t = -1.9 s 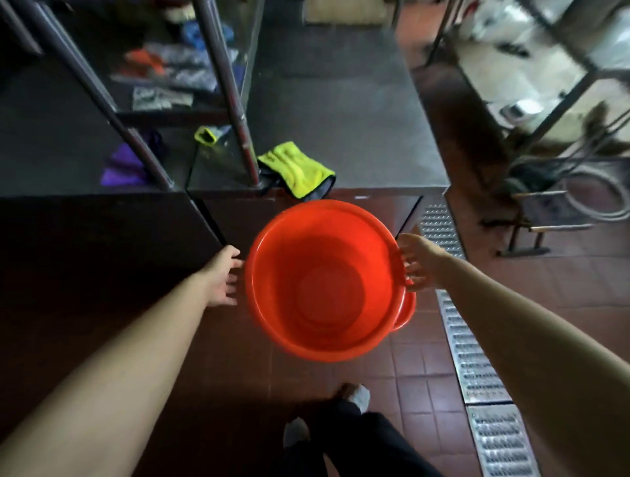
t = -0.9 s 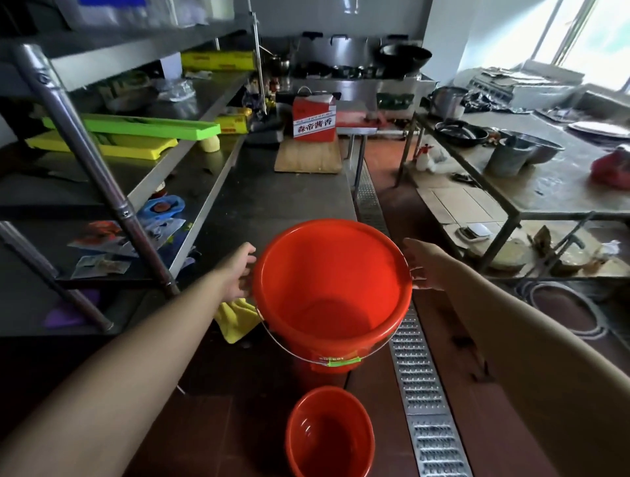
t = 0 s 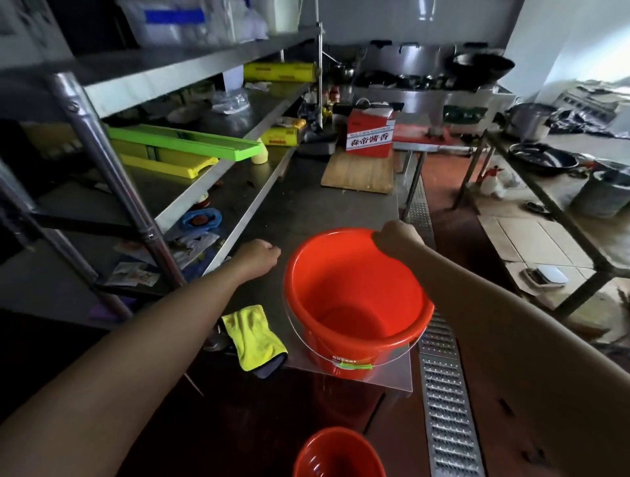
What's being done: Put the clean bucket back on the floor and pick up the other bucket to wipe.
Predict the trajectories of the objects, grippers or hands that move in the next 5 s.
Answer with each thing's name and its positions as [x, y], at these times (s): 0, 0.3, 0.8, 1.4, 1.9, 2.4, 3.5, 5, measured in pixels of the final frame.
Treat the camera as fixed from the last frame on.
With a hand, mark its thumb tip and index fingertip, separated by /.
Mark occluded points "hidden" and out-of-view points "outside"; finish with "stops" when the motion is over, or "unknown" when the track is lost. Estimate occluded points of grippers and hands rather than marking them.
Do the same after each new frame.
yellow cloth with dark edging: [255, 339] [255, 339] [255, 339] [247, 343] [253, 368] [340, 381] [369, 369] [386, 352]
left hand: [276, 249]/[275, 264] [224, 274]/[221, 287] [217, 346]/[219, 348] [227, 368]/[237, 356] [240, 370]/[232, 326] [313, 367]/[308, 335] [308, 346]/[319, 333] [290, 333]/[307, 320]
right hand: [378, 236]/[383, 245] [259, 238]/[267, 248] [250, 330]/[254, 335] [245, 336]/[258, 331] [255, 371]/[264, 354] [329, 357]/[346, 345] [332, 376]/[342, 337] [387, 366]/[381, 331]

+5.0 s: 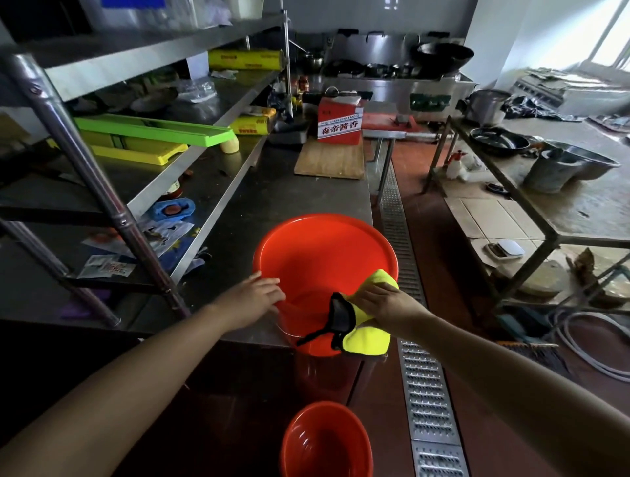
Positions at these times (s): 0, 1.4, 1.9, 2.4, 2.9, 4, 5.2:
large red bucket with wire handle: [326, 278] [328, 281] [328, 277] [328, 277] [327, 273] [340, 267] [372, 317]
yellow cloth with dark edging: [361, 318] [367, 315] [361, 313] [360, 315] [355, 312] [373, 301] [386, 402]
left hand: [273, 308]/[288, 295] [304, 326]/[309, 311] [304, 323]/[308, 309] [314, 324]/[319, 311] [310, 314]/[319, 302] [315, 304]/[322, 286] [320, 422]/[315, 409]
right hand: [363, 330]/[357, 299] [367, 336]/[361, 308] [359, 330]/[354, 305] [345, 333]/[344, 303] [348, 327]/[343, 297] [369, 315]/[362, 286] [359, 390]/[354, 367]

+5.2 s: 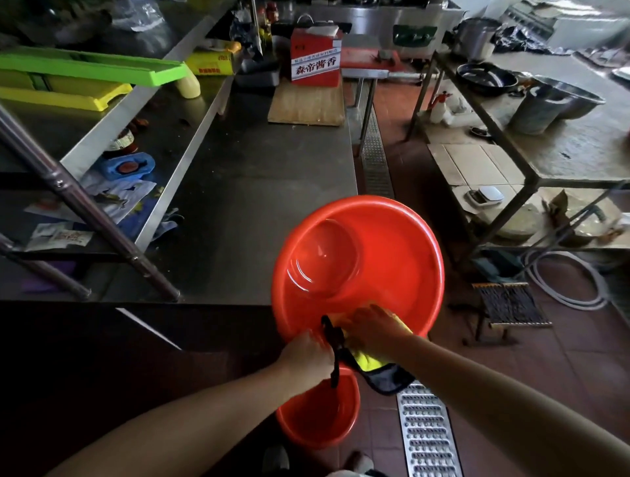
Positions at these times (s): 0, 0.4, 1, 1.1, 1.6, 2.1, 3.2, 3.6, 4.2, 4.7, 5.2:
large red bucket with wire handle: [356, 273] [365, 288] [365, 295] [369, 294] [373, 288] [363, 283] [367, 279] [376, 281] [373, 277] [359, 262] [352, 267]
yellow cloth with dark edging: [372, 354] [372, 344] [363, 339] [363, 333] [350, 308] [341, 315] [366, 304] [379, 323] [383, 355] [382, 339] [365, 344]
left hand: [308, 378]/[303, 367] [325, 357]/[321, 336] [308, 366]/[307, 345] [307, 367]/[308, 348] [313, 367]/[311, 349] [309, 370]/[307, 353] [304, 365]/[309, 343] [322, 366]/[315, 351] [314, 348]/[313, 342] [309, 324]/[304, 319] [303, 350]/[292, 322]
right hand: [345, 345]/[340, 324] [364, 385]/[352, 346] [334, 342]/[333, 319] [333, 332]/[337, 312] [325, 305]/[328, 294] [320, 312]/[322, 298] [340, 300]/[338, 289] [350, 316]/[347, 303] [352, 348]/[350, 327] [351, 370]/[348, 327] [331, 338]/[328, 316]

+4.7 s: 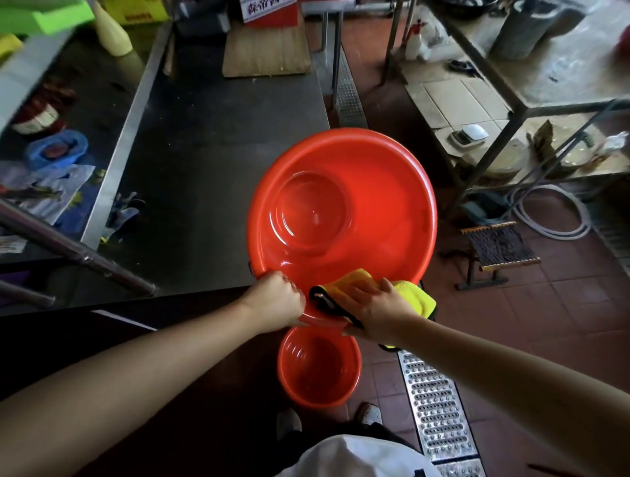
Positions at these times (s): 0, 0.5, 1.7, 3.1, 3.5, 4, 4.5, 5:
large red bucket with wire handle: [342, 224] [334, 231] [335, 232] [340, 234] [337, 229] [343, 234] [346, 231] [351, 235]
yellow cloth with dark edging: [376, 303] [358, 311] [362, 301] [376, 275] [355, 264] [323, 266] [347, 280] [371, 308]
left hand: [294, 300]/[289, 296] [292, 328]/[276, 300] [276, 322]/[264, 298] [325, 336]/[297, 320] [298, 328]/[284, 322] [299, 331]/[285, 316] [287, 317]/[283, 315] [318, 334]/[300, 307]
right hand: [346, 340]/[339, 295] [321, 311]/[315, 287] [340, 345]/[321, 296] [342, 278]/[338, 263] [324, 270]/[321, 260] [294, 268]/[291, 257] [320, 282]/[312, 265] [333, 302]/[332, 282]

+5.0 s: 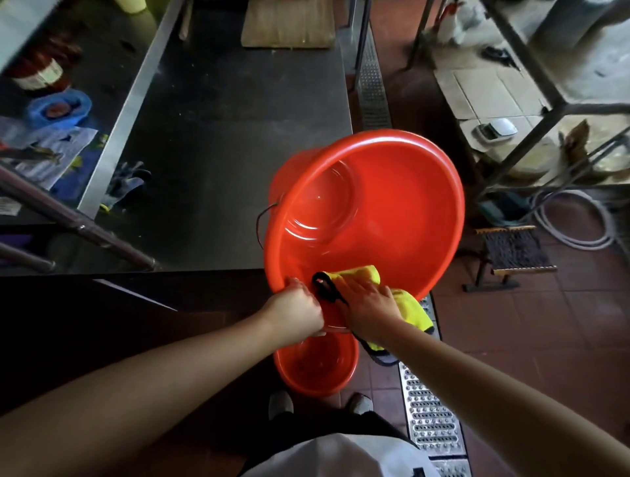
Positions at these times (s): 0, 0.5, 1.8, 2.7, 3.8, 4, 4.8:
large red bucket with wire handle: [362, 228] [377, 226] [339, 217] [340, 232] [355, 234] [356, 231] [363, 226]
yellow cloth with dark edging: [376, 307] [350, 256] [388, 278] [355, 291] [338, 255] [335, 262] [361, 274]
left hand: [318, 330]/[301, 299] [301, 314]/[294, 300] [292, 316]/[283, 275] [298, 337]/[275, 297] [297, 325]/[288, 293] [292, 318]/[288, 296] [290, 319]/[285, 300]
right hand: [337, 297]/[337, 276] [326, 251]/[321, 242] [390, 324]/[364, 288] [320, 288]/[312, 264] [312, 253]/[308, 237] [306, 254]/[310, 244] [326, 268]/[328, 252]

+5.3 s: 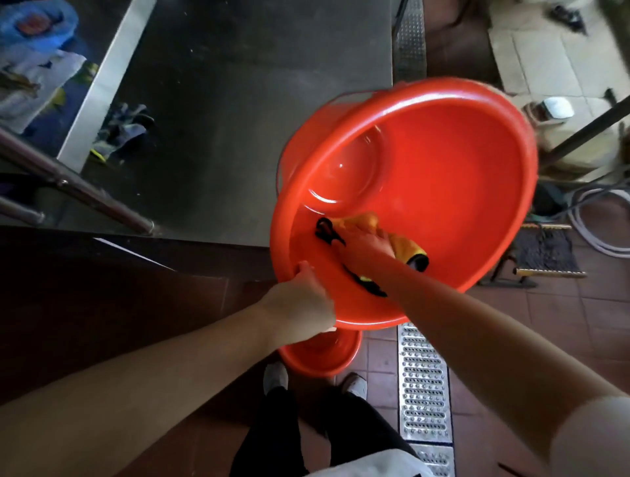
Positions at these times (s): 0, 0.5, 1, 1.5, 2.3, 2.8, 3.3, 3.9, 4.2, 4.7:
large red bucket with wire handle: [401, 202] [403, 200] [362, 194] [381, 194] [387, 219] [397, 221] [407, 214] [395, 224] [394, 214] [406, 211]
yellow cloth with dark edging: [372, 249] [402, 296] [413, 268] [410, 280] [397, 269] [389, 249] [362, 237] [395, 314] [395, 302] [367, 244]
left hand: [307, 314]/[296, 296] [322, 320]/[300, 291] [306, 309]/[296, 263] [338, 324]/[304, 288] [315, 328]/[295, 301] [309, 333]/[298, 303] [300, 321]/[294, 293] [330, 328]/[316, 287] [332, 330]/[313, 290] [325, 317]/[298, 295]
right hand: [335, 240]/[336, 227] [362, 333]/[357, 266] [407, 325]/[380, 275] [365, 282]/[361, 251] [357, 264]/[351, 239] [353, 245]/[353, 225] [328, 231]/[327, 219] [354, 300]/[355, 274] [353, 286]/[354, 262] [332, 232]/[333, 222]

